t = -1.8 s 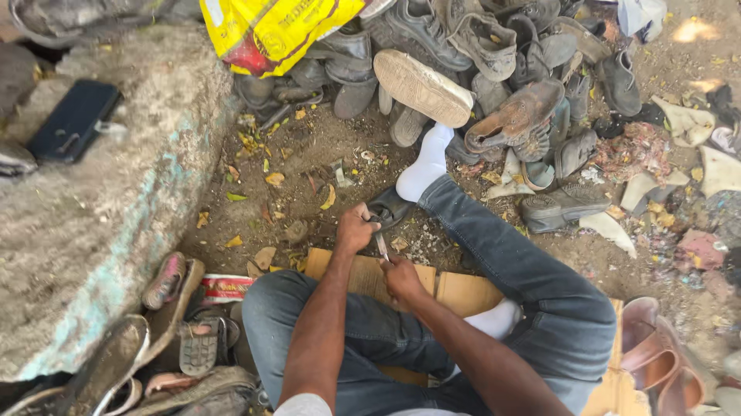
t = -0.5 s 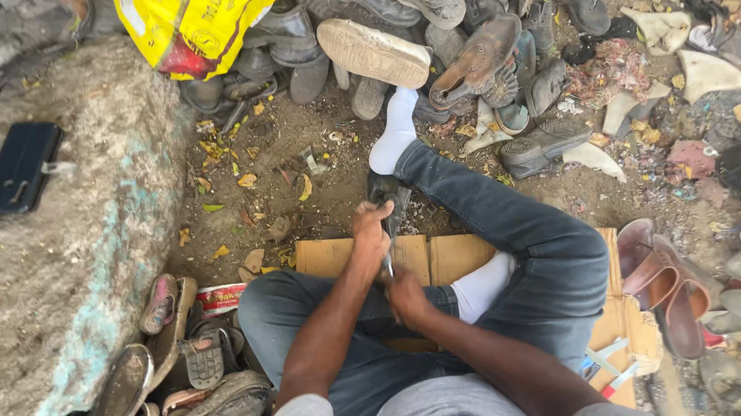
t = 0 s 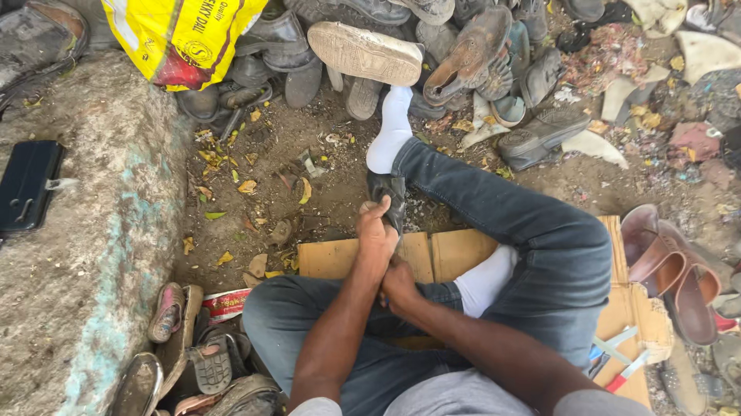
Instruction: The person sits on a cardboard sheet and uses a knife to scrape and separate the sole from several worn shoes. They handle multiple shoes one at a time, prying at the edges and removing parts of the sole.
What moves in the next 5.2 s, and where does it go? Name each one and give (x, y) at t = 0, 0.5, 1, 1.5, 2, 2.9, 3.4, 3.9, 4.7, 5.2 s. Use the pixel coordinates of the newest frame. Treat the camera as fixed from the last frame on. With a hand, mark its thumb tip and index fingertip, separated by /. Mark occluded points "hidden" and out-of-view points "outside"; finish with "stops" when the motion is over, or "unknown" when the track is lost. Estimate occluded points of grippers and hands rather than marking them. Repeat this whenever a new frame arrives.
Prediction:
knife: (390, 264) (394, 265) (437, 259) (399, 212) (401, 225) (386, 224) (378, 221) (385, 216) (385, 213) (372, 241)
black leather shoe: (388, 202) (393, 209) (390, 213) (342, 193) (341, 188) (340, 190) (337, 193) (339, 202) (358, 200) (345, 191)
left hand: (384, 197)/(376, 204) (385, 246)/(387, 239) (424, 245)/(424, 241) (391, 200)/(381, 194) (386, 192)/(381, 190) (367, 186)/(365, 184) (349, 183)/(349, 183) (354, 208)/(360, 199) (376, 200)/(370, 195) (353, 193)/(348, 188)
right hand: (377, 266)/(373, 264) (397, 276)/(394, 279) (435, 263)/(432, 259) (403, 221)/(405, 219) (410, 247)/(412, 245) (388, 236)/(393, 227) (383, 239)/(386, 234) (388, 228)/(390, 220) (387, 226)/(388, 220) (377, 248)/(378, 237)

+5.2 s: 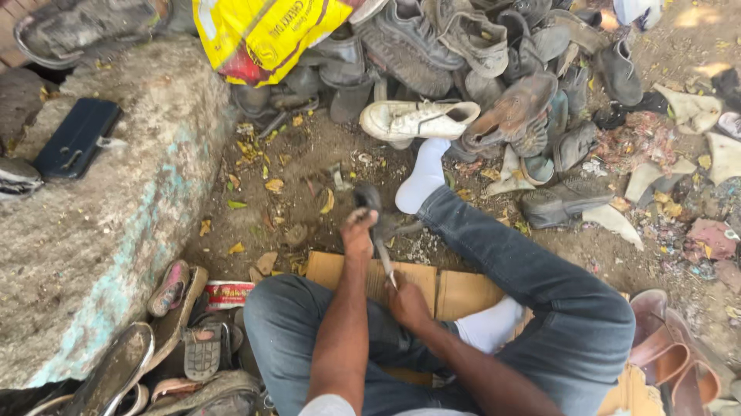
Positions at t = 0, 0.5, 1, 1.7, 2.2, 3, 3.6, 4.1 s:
knife: (387, 265) (390, 268) (394, 267) (420, 259) (417, 276) (421, 266) (418, 283) (430, 264)
black leather shoe: (369, 210) (383, 220) (386, 215) (418, 213) (395, 209) (393, 214) (397, 228) (370, 221)
left hand: (377, 213)/(373, 208) (391, 247)/(369, 241) (385, 233)/(378, 241) (420, 236)/(407, 244) (407, 227)/(402, 241) (406, 229)/(402, 239) (399, 226)/(392, 242) (365, 226)/(355, 218)
right hand: (390, 272)/(393, 262) (388, 275)/(392, 265) (391, 274)/(395, 266) (419, 269)/(420, 261) (419, 289)/(420, 280) (417, 286)/(417, 294) (411, 298)/(409, 301) (428, 290)/(430, 279)

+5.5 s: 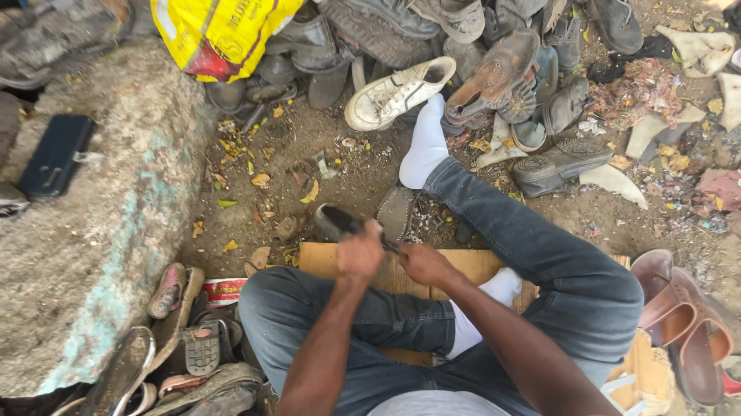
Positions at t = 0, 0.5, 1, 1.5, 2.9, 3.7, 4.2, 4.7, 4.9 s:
knife: (393, 247) (447, 234) (433, 248) (422, 239) (425, 237) (434, 226) (442, 221) (446, 227) (436, 238)
black leather shoe: (350, 226) (327, 249) (543, 285) hidden hidden hidden hidden hidden hidden
dark stitched shoe sole: (395, 213) (395, 213) (395, 213) (399, 211) (183, 373) stops
white sneaker: (399, 94) (399, 94) (399, 94) (399, 94) (408, 85) (329, 173) (362, 190) (374, 227) (391, 230)
left hand: (376, 229)/(370, 231) (314, 232)/(310, 234) (471, 258)/(459, 230) (387, 212)/(376, 218) (375, 107)/(365, 113) (377, 179)/(344, 179) (362, 223)/(354, 211) (366, 239)/(369, 233) (372, 238)/(374, 230)
right hand: (399, 254)/(400, 251) (458, 265)/(459, 249) (440, 270)/(439, 251) (433, 267)/(433, 246) (433, 257)/(434, 240) (438, 250)/(443, 233) (447, 249)/(452, 233) (447, 258)/(452, 238) (442, 269)/(442, 245)

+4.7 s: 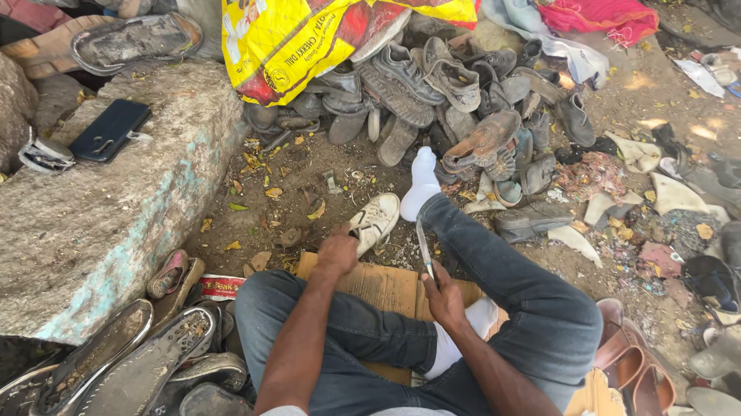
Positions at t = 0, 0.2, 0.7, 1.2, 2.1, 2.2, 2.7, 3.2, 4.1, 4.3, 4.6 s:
knife: (425, 251) (417, 256) (393, 255) (394, 266) (397, 283) (393, 282) (374, 249) (380, 263) (365, 270) (375, 272) (390, 281)
white sneaker: (370, 224) (385, 230) (382, 223) (382, 220) (378, 225) (378, 224) (377, 223) (378, 223) (378, 222) (382, 223) (393, 229)
left hand: (352, 255)/(355, 250) (358, 254)/(360, 248) (361, 250)/(360, 245) (370, 258)/(370, 253) (361, 253)/(357, 248) (362, 251)/(357, 245) (361, 252)/(354, 245) (361, 253)/(355, 245) (361, 249)/(354, 242) (366, 257)/(362, 254) (385, 266)/(382, 266)
right hand: (424, 278)/(429, 262) (419, 284)/(421, 264) (410, 276)/(410, 262) (388, 262)/(390, 262) (403, 295)/(402, 277) (407, 302)/(408, 285) (384, 271)/(387, 254) (388, 284)/(391, 272) (368, 277)/(364, 273) (377, 282)/(372, 278) (391, 286)/(385, 283)

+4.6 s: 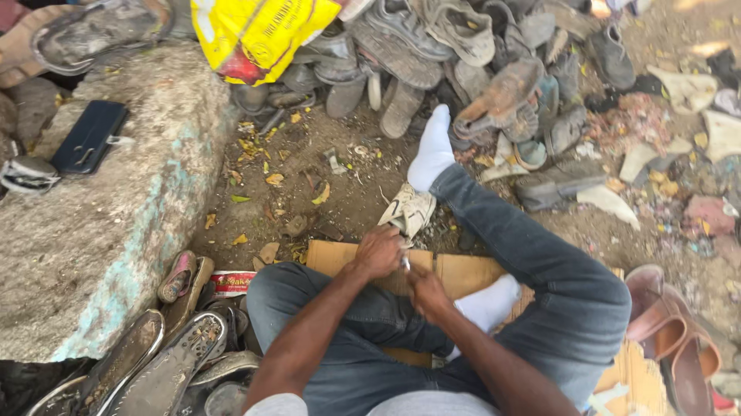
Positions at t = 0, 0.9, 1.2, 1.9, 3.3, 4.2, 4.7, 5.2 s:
knife: (406, 263) (427, 286) (421, 311) (448, 270) (441, 263) (413, 225) (401, 229) (393, 235)
white sneaker: (406, 214) (431, 228) (435, 226) (448, 229) (423, 219) (366, 214) (368, 211) (370, 208)
left hand: (401, 250)/(397, 250) (440, 247)/(429, 251) (445, 235)/(442, 237) (450, 223)/(450, 227) (431, 242)/(431, 238) (407, 206)/(402, 202) (404, 200)/(400, 195) (395, 195)/(394, 193)
right hand: (408, 269)/(401, 265) (424, 287)/(424, 288) (417, 305)/(417, 302) (437, 279)/(435, 278) (428, 276)/(426, 262) (411, 232)/(412, 227) (398, 243)/(398, 245) (390, 248)/(393, 241)

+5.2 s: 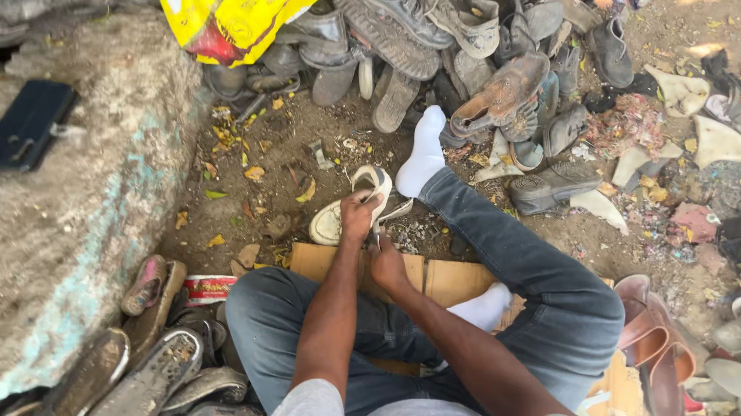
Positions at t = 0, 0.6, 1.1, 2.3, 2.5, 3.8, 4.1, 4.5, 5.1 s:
knife: (377, 239) (378, 259) (419, 258) (407, 278) (402, 259) (379, 275) (366, 298) (422, 290) (404, 267)
white sneaker: (353, 210) (377, 206) (400, 205) (389, 215) (387, 209) (379, 208) (384, 208) (390, 210) (365, 207)
left hand: (380, 197)/(379, 195) (385, 232)/(362, 193) (414, 224)/(386, 218) (392, 211)/(386, 208) (388, 208)/(383, 217) (371, 201)/(376, 212) (372, 199)/(375, 211) (383, 198)/(380, 210) (356, 208)/(343, 208)
right hand: (374, 253)/(377, 244) (381, 280)/(381, 267) (413, 275)/(417, 261) (410, 284)/(411, 278) (398, 272)/(401, 263) (371, 286)/(371, 292) (359, 315)/(354, 303) (413, 317)/(411, 310) (403, 287)/(406, 273)

